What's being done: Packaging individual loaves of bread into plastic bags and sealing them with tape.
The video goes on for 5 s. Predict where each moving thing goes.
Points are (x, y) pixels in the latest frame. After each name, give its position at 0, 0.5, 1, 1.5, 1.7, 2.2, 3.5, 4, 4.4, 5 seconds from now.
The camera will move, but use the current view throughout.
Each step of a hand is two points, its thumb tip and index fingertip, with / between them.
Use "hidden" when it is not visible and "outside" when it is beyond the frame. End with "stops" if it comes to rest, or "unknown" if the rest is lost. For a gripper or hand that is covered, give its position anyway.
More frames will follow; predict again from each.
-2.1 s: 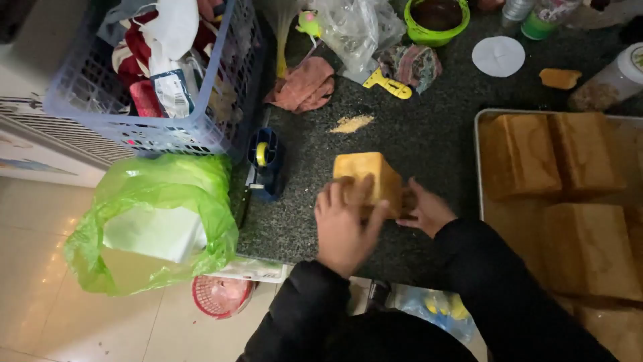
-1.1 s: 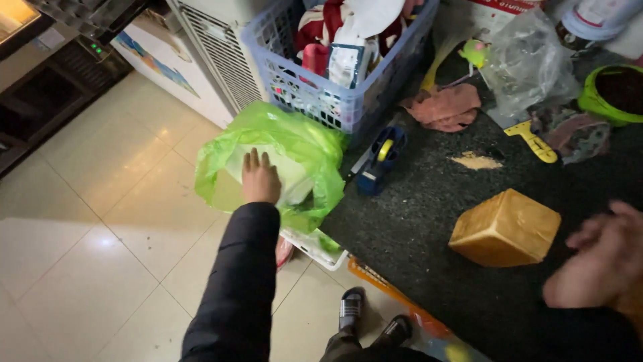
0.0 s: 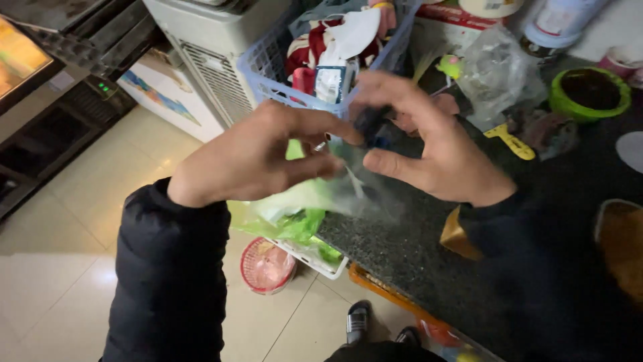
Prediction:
golden bread loaf: (458, 233) (458, 233) (458, 233) (458, 233) (458, 233) (458, 233) (458, 233) (458, 233) (488, 222) (490, 223)
clear plastic bag: (347, 189) (468, 257) (599, 323) (474, 302) (467, 281) (492, 254) (541, 212) (521, 216) (497, 217) (499, 221)
left hand: (345, 170)/(361, 148) (452, 218)/(436, 223) (528, 222)/(492, 230) (460, 226)/(458, 232) (463, 204)/(462, 213) (474, 187)/(472, 191) (503, 163)/(510, 156) (447, 190)/(459, 166) (431, 207)/(440, 188) (446, 214)/(455, 216)
right hand: (368, 160)/(354, 102) (562, 193)/(569, 212) outside (555, 243)/(539, 277) (532, 233)/(523, 245) (542, 205)/(537, 212) (600, 211)/(584, 202) (604, 243)/(559, 203) (567, 236)/(529, 214) (552, 223)/(524, 210)

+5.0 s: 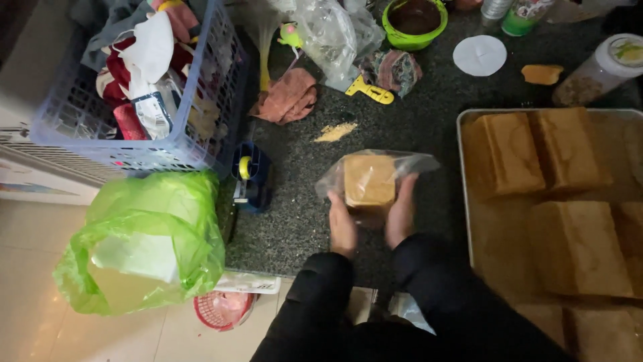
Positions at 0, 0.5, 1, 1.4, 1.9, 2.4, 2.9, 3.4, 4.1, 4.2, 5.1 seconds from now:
golden bread loaf: (369, 184) (368, 188) (382, 204) (356, 264) (319, 291) (336, 192) stops
clear plastic bag: (372, 181) (366, 186) (380, 204) (353, 269) (315, 302) (334, 201) (327, 188) (332, 185) (347, 175) (347, 175) (349, 165)
left hand: (330, 193)/(345, 186) (327, 188)/(346, 181) (347, 206)/(360, 198) (309, 288)/(311, 288) (285, 240)/(293, 236) (297, 201)/(298, 208) (284, 156)/(279, 133) (306, 167)/(296, 141) (285, 163)/(273, 141) (312, 205)/(286, 176) (357, 203)/(357, 187)
right hand: (402, 172)/(386, 163) (402, 169)/(388, 175) (403, 202)/(397, 199) (387, 256)/(375, 246) (339, 228)/(330, 226) (381, 205)/(385, 201) (379, 147)/(384, 128) (366, 155)/(356, 132) (412, 148)/(415, 124) (401, 188)/(410, 147) (367, 187)/(377, 178)

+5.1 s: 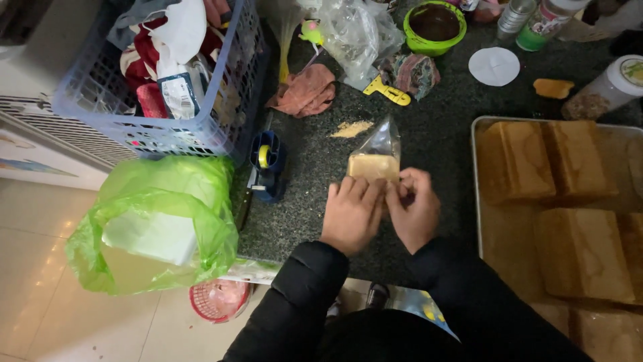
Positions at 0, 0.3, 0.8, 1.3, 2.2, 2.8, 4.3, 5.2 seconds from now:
golden bread loaf: (373, 173) (373, 173) (373, 173) (373, 173) (373, 173) (386, 179) (348, 179) (340, 181)
clear plastic bag: (376, 161) (374, 167) (377, 173) (370, 177) (372, 182) (381, 179) (353, 177) (348, 178)
left hand: (381, 199)/(382, 183) (390, 213)/(387, 196) (372, 163)/(378, 145) (380, 132)/(395, 128) (383, 167)/(386, 164) (377, 203)/(389, 172) (266, 179)/(263, 180) (263, 200)/(268, 210)
right hand: (389, 184)/(400, 176) (386, 193)/(384, 180) (377, 205)/(374, 187) (371, 205)/(369, 187) (363, 210)/(370, 183) (371, 200)/(393, 190) (352, 205)/(349, 168) (351, 205)/(348, 168)

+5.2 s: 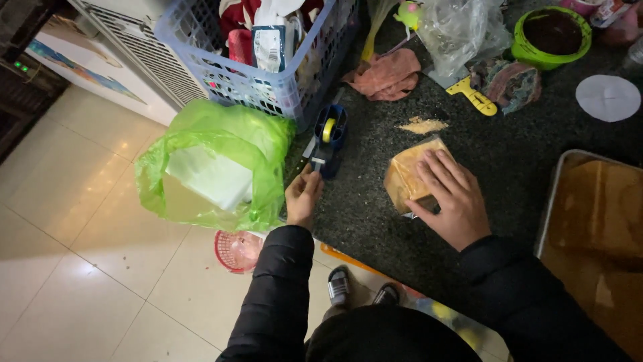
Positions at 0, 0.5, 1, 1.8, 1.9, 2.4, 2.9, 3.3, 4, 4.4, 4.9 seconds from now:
golden bread loaf: (415, 175) (415, 177) (424, 170) (421, 172) (421, 171) (420, 172) (420, 171) (432, 173) (605, 299) (599, 306) (606, 316)
clear plastic bag: (415, 175) (416, 177) (428, 170) (425, 171) (424, 171) (422, 172) (421, 171) (434, 173) (608, 300) (600, 307) (606, 316)
strip of clear tape: (315, 166) (287, 161) (405, 182) (402, 179) (401, 179) (395, 188) (397, 182) hidden hidden hidden hidden
left hand: (315, 172)/(316, 183) (299, 171)/(299, 170) (412, 177)/(414, 187) (410, 176)/(395, 188) (410, 177)/(394, 188) (389, 179)/(392, 185) (394, 181)/(394, 186) (402, 182)/(386, 156) (489, 238)/(485, 217) (487, 241)/(480, 228) outside
right hand: (406, 203)/(417, 165) (409, 205)/(416, 167) (405, 201)/(415, 169) (405, 204)/(413, 166) (404, 202)/(413, 165) (403, 203)/(407, 170) (405, 209)/(402, 177) (412, 206)/(486, 172) (625, 283)/(617, 271) (577, 286)/(586, 281) outside

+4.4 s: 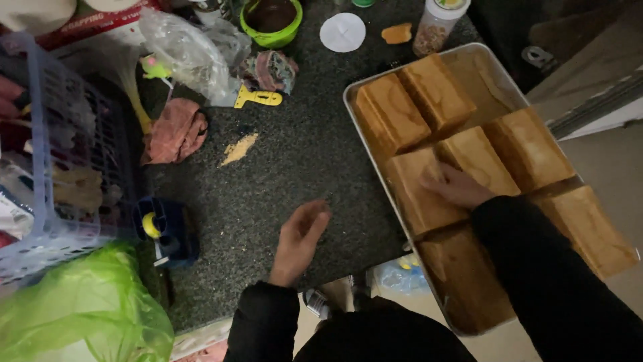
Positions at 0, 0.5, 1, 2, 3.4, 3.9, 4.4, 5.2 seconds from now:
golden bread loaf: (480, 161) (480, 161) (489, 167) (298, 210) (281, 190) stops
clear plastic bag: hidden hidden hidden hidden hidden (66, 326) (49, 355) (166, 333)
left hand: (327, 213)/(324, 201) (456, 154)/(453, 136) (482, 142)/(476, 117) (252, 237)/(252, 232) (92, 341)/(70, 338) (22, 345)/(25, 341) outside (141, 310)/(31, 260)
right hand: (412, 183)/(422, 168) (538, 183)/(529, 204) (558, 136)/(511, 155) (322, 184)/(327, 185) outside (91, 323)/(64, 293) (106, 206)/(86, 266) (173, 303)/(101, 221)

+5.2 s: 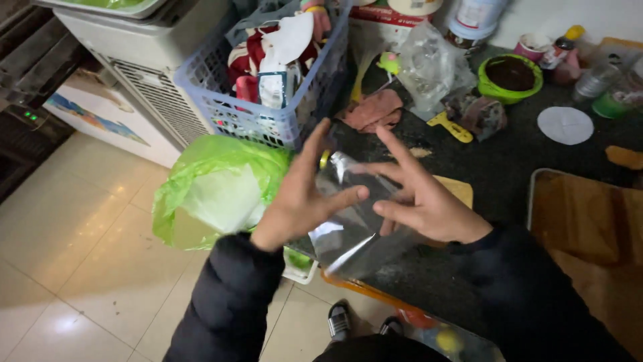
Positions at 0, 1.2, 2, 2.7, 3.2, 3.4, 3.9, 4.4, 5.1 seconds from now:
clear plastic bag: (357, 221) (366, 245) (436, 248) (486, 283) (415, 291) (431, 284) (457, 201) (456, 173) (446, 177)
left hand: (364, 193)/(329, 120) (351, 196)/(356, 190) (417, 147)/(427, 158) (442, 189)/(450, 218) (410, 212)/(410, 217) (417, 192)/(416, 202) (391, 186)/(385, 187) (415, 183)/(417, 184) (404, 196)/(414, 191)
right hand: (375, 207)/(381, 125) (400, 222)/(395, 205) (475, 209)/(451, 215) (587, 188)/(559, 216) (484, 218)/(486, 239) (479, 203)/(481, 224) (476, 187)/(471, 192) (466, 187)/(455, 198) (497, 204)/(477, 191)

